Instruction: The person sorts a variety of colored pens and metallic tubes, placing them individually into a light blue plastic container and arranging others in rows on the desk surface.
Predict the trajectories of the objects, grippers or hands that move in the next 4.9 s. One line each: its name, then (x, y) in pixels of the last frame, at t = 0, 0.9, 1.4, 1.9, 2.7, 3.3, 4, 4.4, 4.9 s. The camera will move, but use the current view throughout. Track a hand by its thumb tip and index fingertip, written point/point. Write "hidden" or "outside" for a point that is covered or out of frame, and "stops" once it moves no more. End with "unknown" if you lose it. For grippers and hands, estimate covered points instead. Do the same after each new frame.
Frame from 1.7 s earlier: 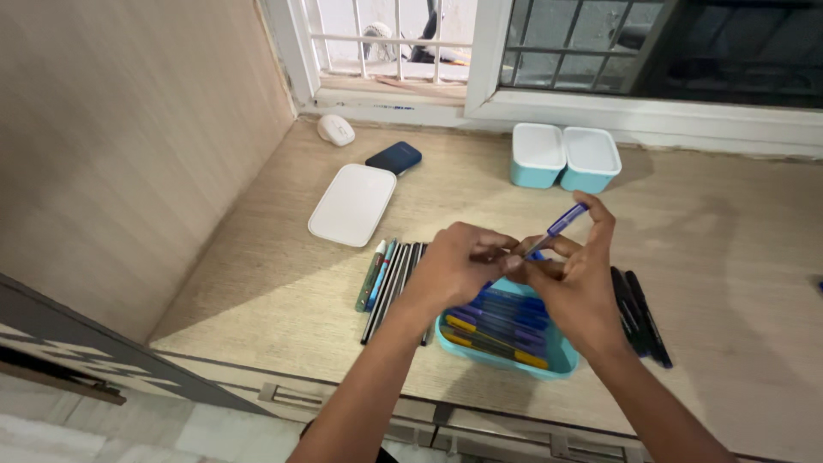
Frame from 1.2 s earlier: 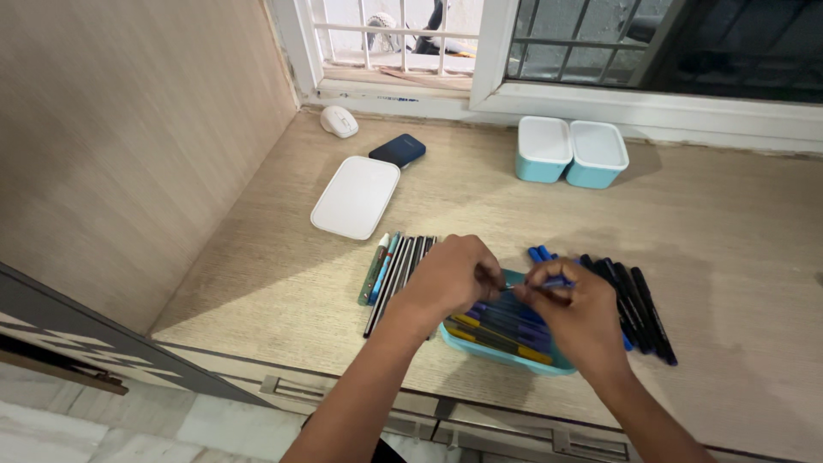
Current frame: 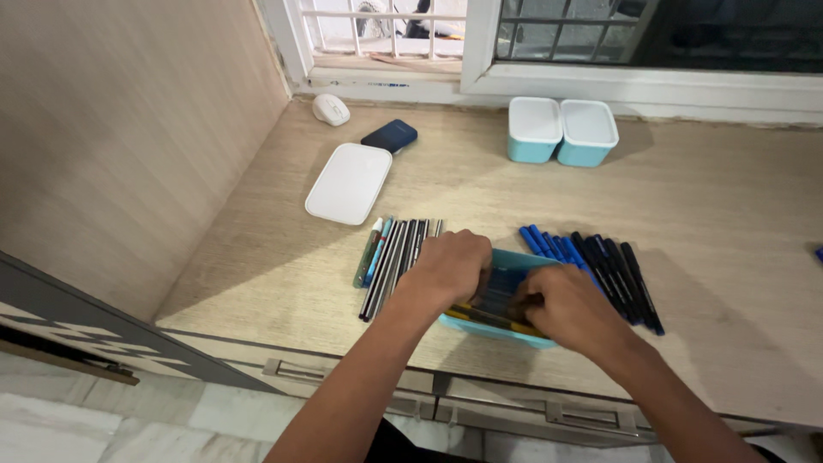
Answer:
clear ballpoint pen with blue cap: hidden outside outside outside outside outside outside outside (723, 219)
left hand: (469, 294)/(475, 289) (474, 289)/(483, 299) (544, 257)/(552, 253) (768, 240)/(783, 224) (820, 267)/(816, 239) (813, 265)/outside (822, 211)/outside (802, 176)/(809, 165) (727, 158)/(728, 145)
right hand: (531, 312)/(520, 302) (529, 312)/(521, 305) (569, 266)/(573, 268) (760, 263)/(762, 266) outside outside outside outside (708, 252)/(706, 233)

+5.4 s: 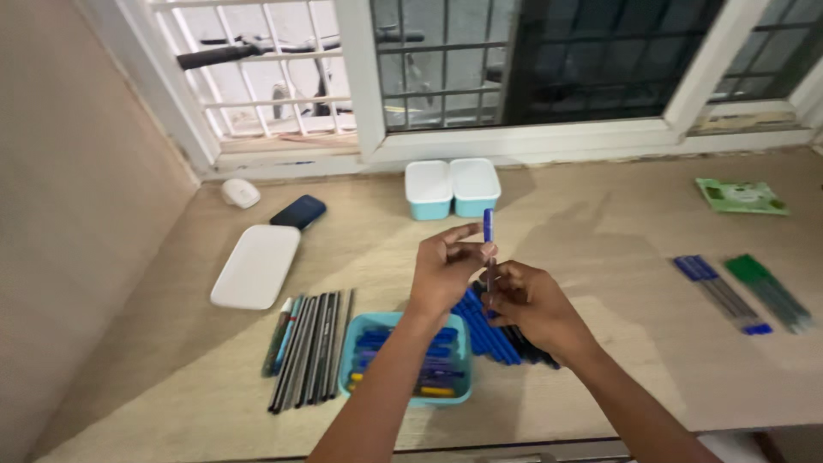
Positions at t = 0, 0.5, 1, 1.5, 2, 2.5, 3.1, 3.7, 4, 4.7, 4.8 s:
clear ballpoint pen with blue cap: (490, 260) (423, 318) (395, 350) (401, 315) (416, 341) hidden hidden hidden hidden hidden hidden
left hand: (490, 248)/(487, 232) (397, 302)/(402, 289) (369, 343)/(370, 326) (399, 308)/(403, 292) (378, 344)/(394, 328) (379, 370)/(386, 366) (425, 330)/(431, 333) (614, 296)/(609, 291) (667, 303)/(654, 270) (709, 305)/(661, 242) (710, 304)/(661, 242)
right hand: (488, 301)/(482, 284) (446, 345)/(442, 323) (429, 388)/(421, 361) (400, 344)/(401, 332) (416, 345)/(427, 339) (432, 373)/(421, 360) (474, 319)/(472, 315) (619, 296)/(621, 288) (690, 310)/(699, 303) (767, 348)/(786, 337) (765, 348)/(786, 337)

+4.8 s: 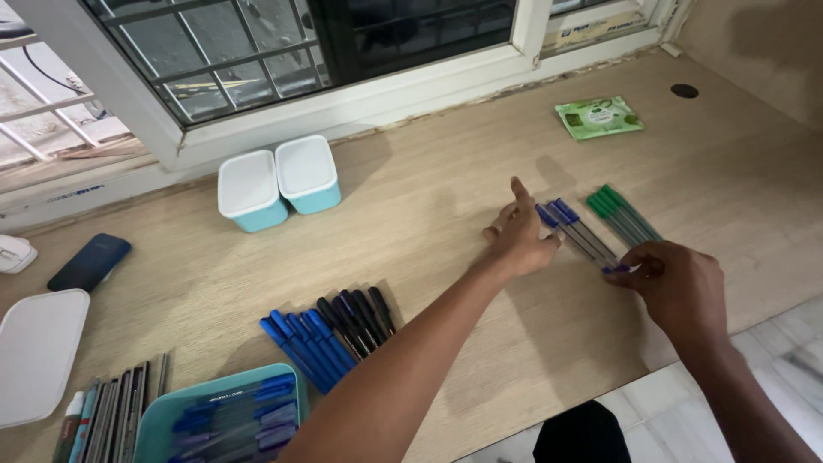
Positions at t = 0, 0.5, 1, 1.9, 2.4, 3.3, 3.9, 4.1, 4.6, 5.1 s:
clear ballpoint pen with blue cap: (572, 239) (569, 242) (520, 253) (223, 277) (174, 442) hidden hidden hidden hidden hidden
left hand: (563, 240)/(510, 182) (539, 222)/(506, 182) (493, 204)/(482, 171) (210, 313)/(222, 289) (138, 459)/(150, 437) (137, 454)/outside (285, 351)/(298, 344) (355, 322)/(365, 322) (523, 301)/(517, 259) (572, 242)/(529, 190)
right hand: (612, 278)/(629, 260) (605, 275)/(616, 270) (541, 291)/(546, 283) (229, 302)/(269, 186) (213, 434)/(214, 406) (224, 453)/(214, 446) (319, 335)/(316, 323) (384, 308)/(377, 300) (580, 277)/(587, 267) (636, 278)/(637, 273)

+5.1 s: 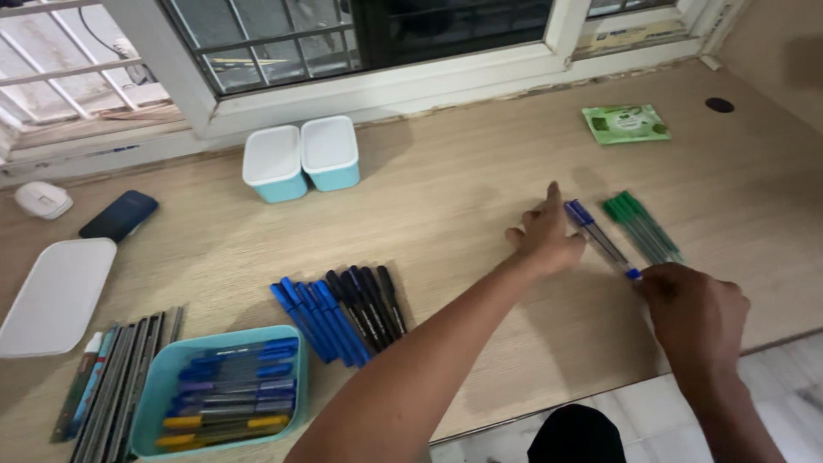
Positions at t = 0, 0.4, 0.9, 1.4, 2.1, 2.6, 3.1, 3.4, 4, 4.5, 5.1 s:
clear ballpoint pen with blue cap: (598, 240) (597, 242) (560, 213) (455, 175) (229, 182) (177, 335) (229, 387) hidden hidden hidden hidden
left hand: (586, 240)/(549, 185) (588, 236)/(564, 191) (535, 173)/(524, 153) (454, 138)/(466, 142) (229, 197)/(237, 187) (157, 345)/(166, 336) (179, 390)/(191, 396) (185, 395)/(190, 407) (271, 272)/(285, 244) (442, 224)/(448, 213) (587, 223)/(582, 201)
right hand: (647, 277)/(648, 273) (638, 274)/(639, 271) (603, 258)/(613, 250) (473, 242)/(482, 234) (216, 235)/(214, 162) (199, 336)/(196, 311) (241, 399)/(243, 377) (255, 394)/(254, 380) (286, 303)/(283, 291) (446, 254)/(454, 244) (623, 266)/(633, 249)

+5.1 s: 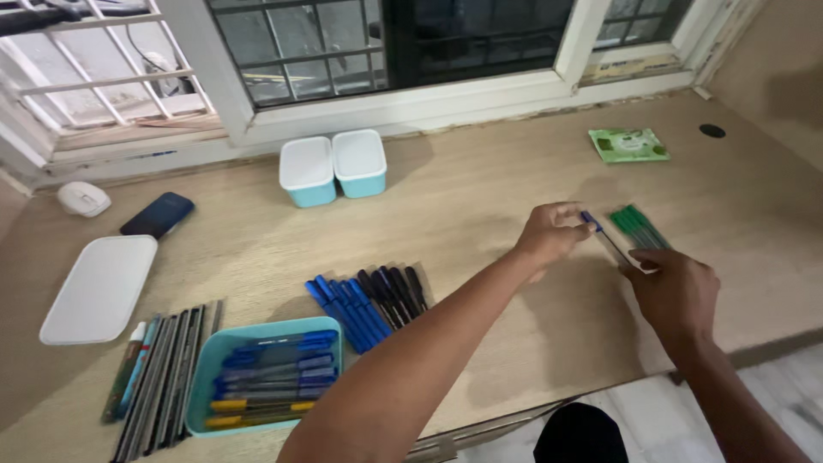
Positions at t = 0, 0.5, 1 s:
clear ballpoint pen with blue cap: (611, 243) (607, 237) (571, 207)
left hand: (593, 228)/(588, 208) (599, 216)/(578, 215) (572, 218)/(579, 219)
right hand: (626, 267)/(636, 252) (629, 258)/(628, 246) (578, 234)/(598, 216)

